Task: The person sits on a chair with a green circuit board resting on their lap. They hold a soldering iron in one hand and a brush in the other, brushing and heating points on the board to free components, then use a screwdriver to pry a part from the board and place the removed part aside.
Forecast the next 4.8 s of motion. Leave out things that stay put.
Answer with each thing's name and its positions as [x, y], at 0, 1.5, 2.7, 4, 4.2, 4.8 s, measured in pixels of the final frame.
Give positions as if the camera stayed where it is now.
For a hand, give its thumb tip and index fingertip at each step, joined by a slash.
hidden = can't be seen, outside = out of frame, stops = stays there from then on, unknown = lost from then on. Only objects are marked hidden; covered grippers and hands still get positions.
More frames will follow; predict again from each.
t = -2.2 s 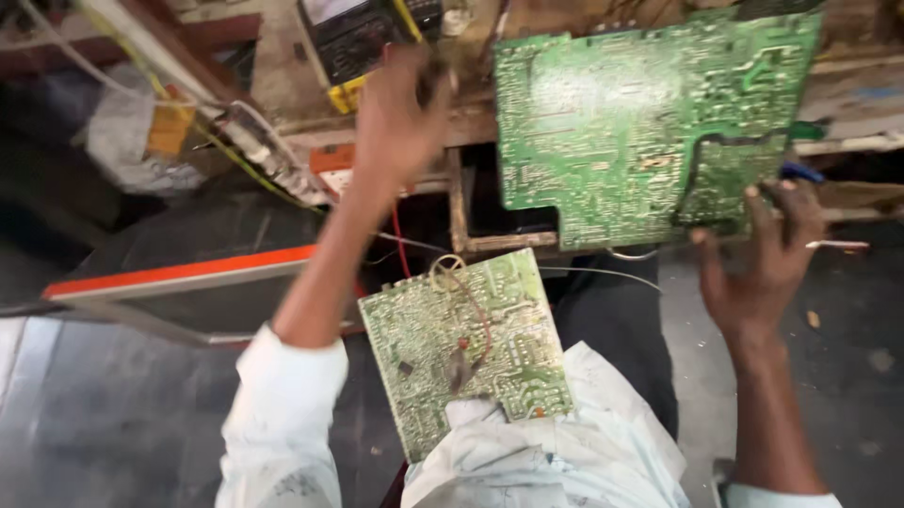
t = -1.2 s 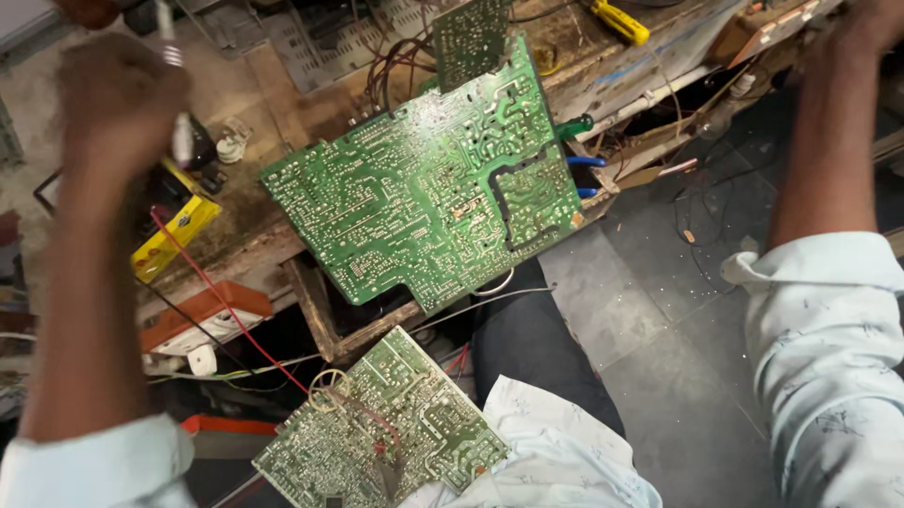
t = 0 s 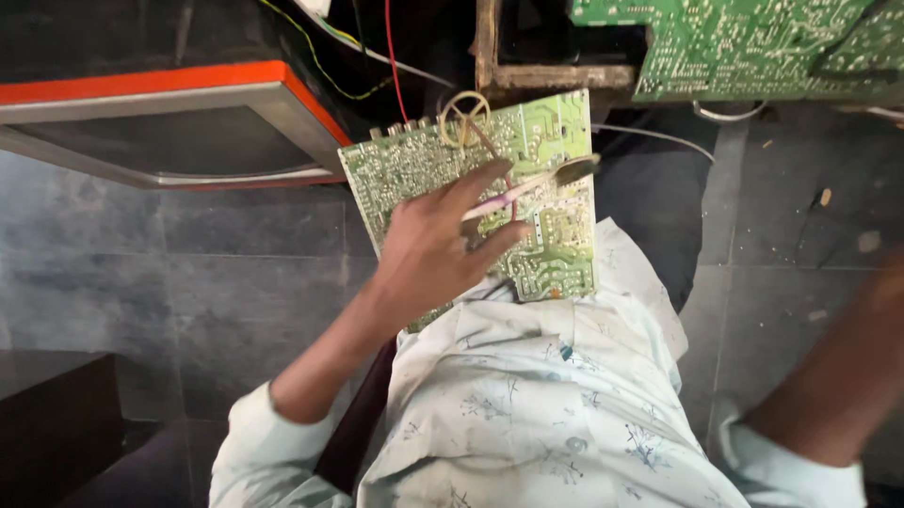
pink and purple toothbrush: [520, 192] [529, 194] [518, 173] [495, 178] [503, 178] [521, 221]
black-handled soldering iron: hidden [659, 265] [655, 259] [657, 262] [644, 253] [686, 260]
left hand: [520, 227]/[496, 166] [509, 229]/[504, 204] [496, 199]/[497, 183] [473, 194]/[472, 188] [484, 194]/[479, 188] [477, 227]/[500, 217]

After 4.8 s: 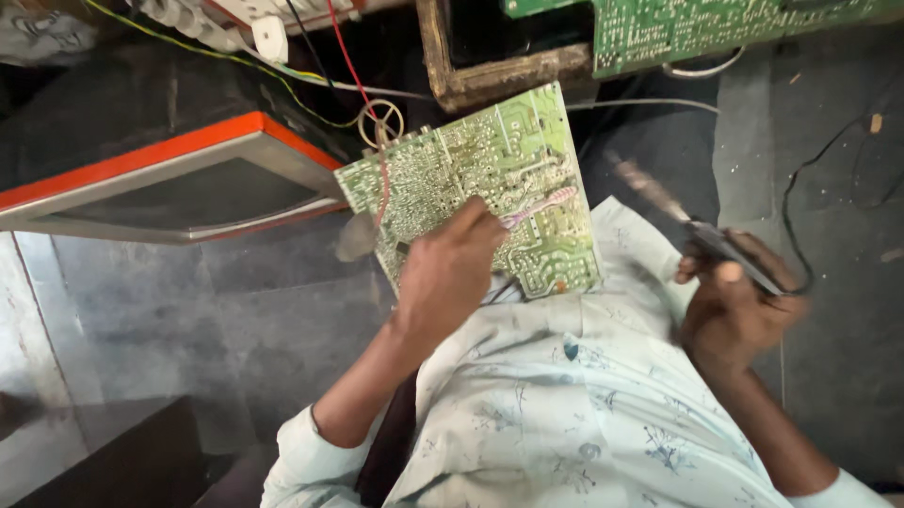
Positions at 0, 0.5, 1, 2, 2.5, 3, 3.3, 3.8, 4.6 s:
pink and purple toothbrush: [514, 219] [469, 161] [509, 180] [472, 181] [504, 185] [504, 184] [508, 184] [512, 182] [495, 185]
black-handled soldering iron: [699, 230] [665, 239] [654, 235] [656, 239] [653, 235] [666, 220] [662, 229] [672, 221] [715, 215]
smaller pale green circuit board: [477, 200] [480, 203] [480, 202] [477, 202] [475, 203] [472, 202] [470, 202] [471, 204] [495, 170]
left hand: [471, 232]/[491, 218] [458, 200]/[463, 190] [496, 196]/[488, 190] [456, 194]/[450, 192] [490, 201]/[479, 197] [492, 202]/[481, 195] [494, 203]/[484, 195] [497, 201]/[487, 194] [472, 203]/[470, 197]
right hand: [722, 270]/[721, 241] [696, 271]/[698, 244] [680, 261]/[685, 233] [689, 270]/[692, 244] [675, 263]/[684, 243] [696, 247]/[695, 227] [685, 259]/[696, 238] [706, 252]/[706, 230] [757, 250]/[764, 233]

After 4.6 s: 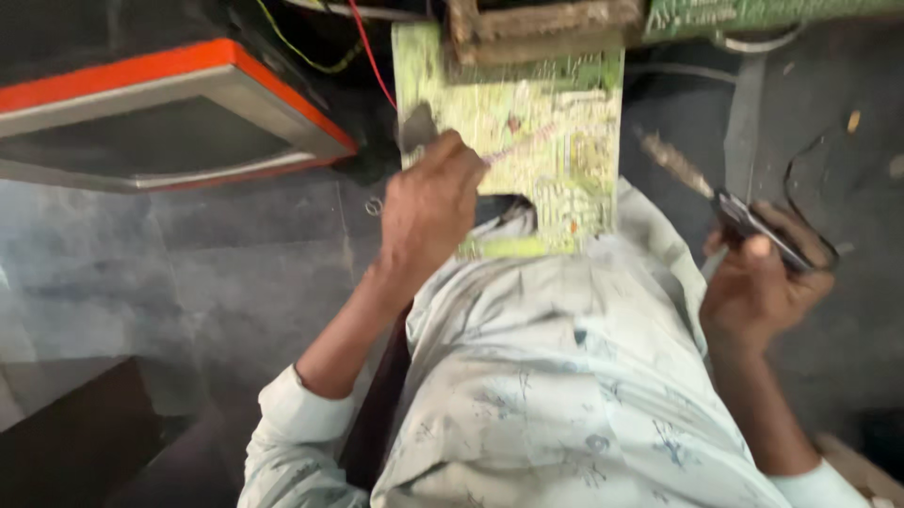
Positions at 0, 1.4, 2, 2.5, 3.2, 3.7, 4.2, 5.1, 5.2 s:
pink and purple toothbrush: [506, 151] [323, 225] [346, 222] [322, 216] [200, 200] [329, 196] [451, 180] [503, 144] [507, 143]
black-handled soldering iron: [725, 203] [689, 164] [720, 141] outside outside hidden hidden [674, 193] [669, 190]
smaller pale green circuit board: [511, 134] [473, 194] [489, 180] [499, 181] [499, 181] [499, 181] [499, 181] [500, 174] [502, 174]
left hand: [478, 168]/[477, 161] [369, 230]/[339, 216] [381, 230]/[345, 213] [317, 225]/[312, 219] [196, 208]/[226, 208] [338, 212]/[319, 198] [445, 191]/[437, 174] [490, 163]/[488, 142] [494, 161]/[492, 139]
right hand: [764, 243]/[771, 225] [569, 247]/[653, 213] [602, 225]/[684, 183] outside outside unknown

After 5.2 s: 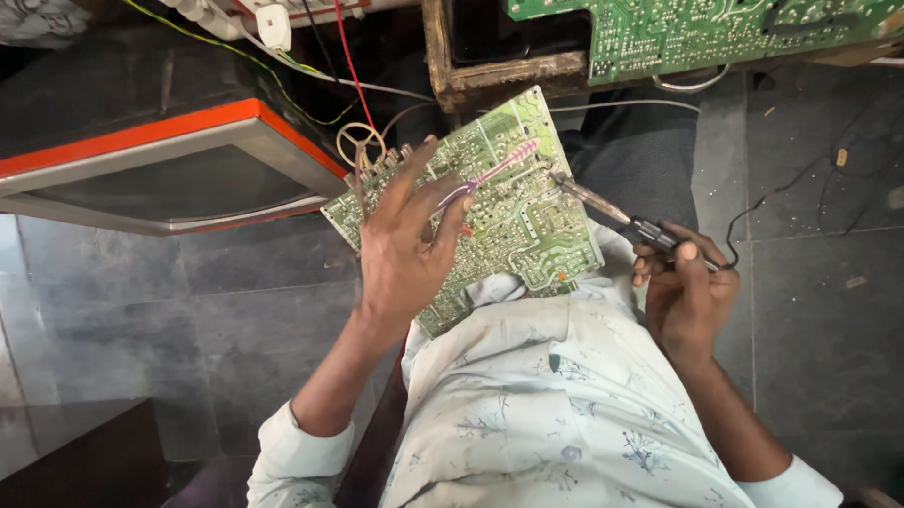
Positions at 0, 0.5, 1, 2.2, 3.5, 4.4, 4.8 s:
pink and purple toothbrush: [475, 183] [502, 189] [490, 190] [460, 168] [474, 177] stops
black-handled soldering iron: [636, 226] [633, 233] [673, 243] [599, 254] [589, 257] [611, 250] [625, 225]
left hand: [464, 199]/[461, 180] [490, 206]/[482, 189] [475, 217]/[472, 214] [447, 185]/[443, 175] [462, 195]/[456, 181] stops
right hand: [690, 248]/[667, 229] [679, 257]/[663, 231] [730, 264]/[705, 253] [613, 286]/[632, 261] [592, 290]/[619, 272] [638, 275]/[639, 253] [671, 247]/[655, 227]

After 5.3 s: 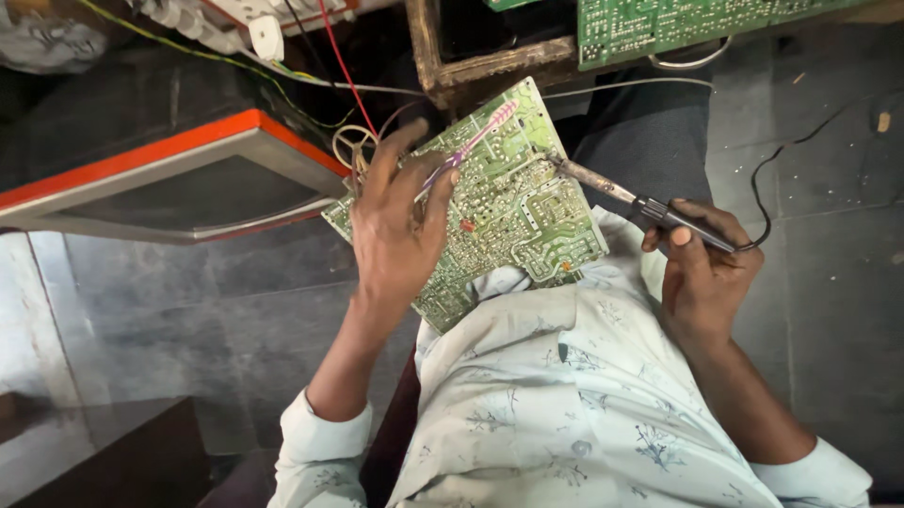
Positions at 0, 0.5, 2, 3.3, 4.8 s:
pink and purple toothbrush: [460, 154] [474, 154] [497, 145] stops
black-handled soldering iron: [646, 206] [660, 196] [686, 188] [695, 185] [700, 178]
left hand: [450, 175]/[443, 163] [465, 175]/[457, 159] [484, 170]/[473, 155] stops
right hand: [681, 230]/[676, 213] [705, 213]/[695, 194] [722, 214]/[726, 193] [742, 199]/[726, 187] [748, 195]/[737, 173]

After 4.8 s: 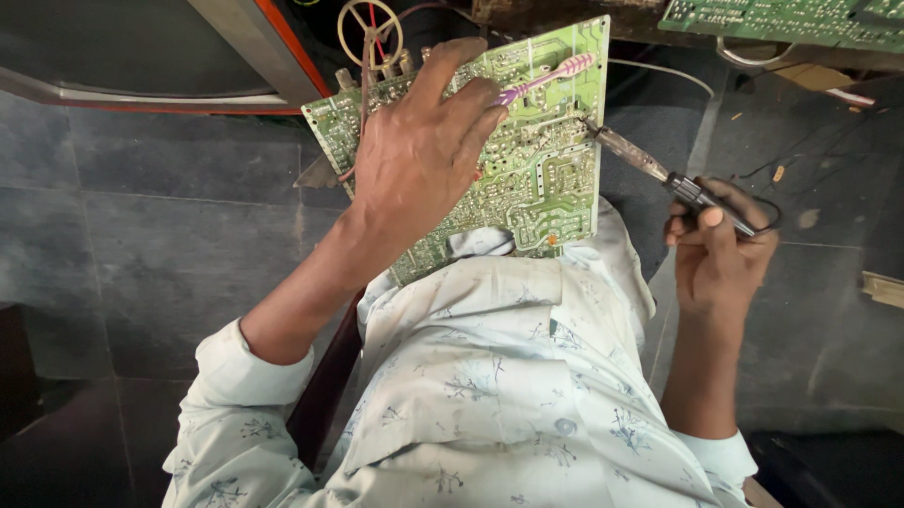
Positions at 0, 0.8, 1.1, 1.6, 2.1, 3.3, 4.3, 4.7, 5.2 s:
black-handled soldering iron: [675, 183] [677, 180] [681, 177] [682, 185] [678, 189] [672, 192] [663, 197] [645, 214] [646, 205]
right hand: [715, 210]/[706, 188] [723, 197]/[697, 184] [722, 201]/[705, 185] [715, 216]/[710, 196] [704, 221]/[706, 201] [690, 225]/[701, 203] [679, 222]/[688, 200] [648, 240]/[672, 216] [668, 228]/[662, 210]

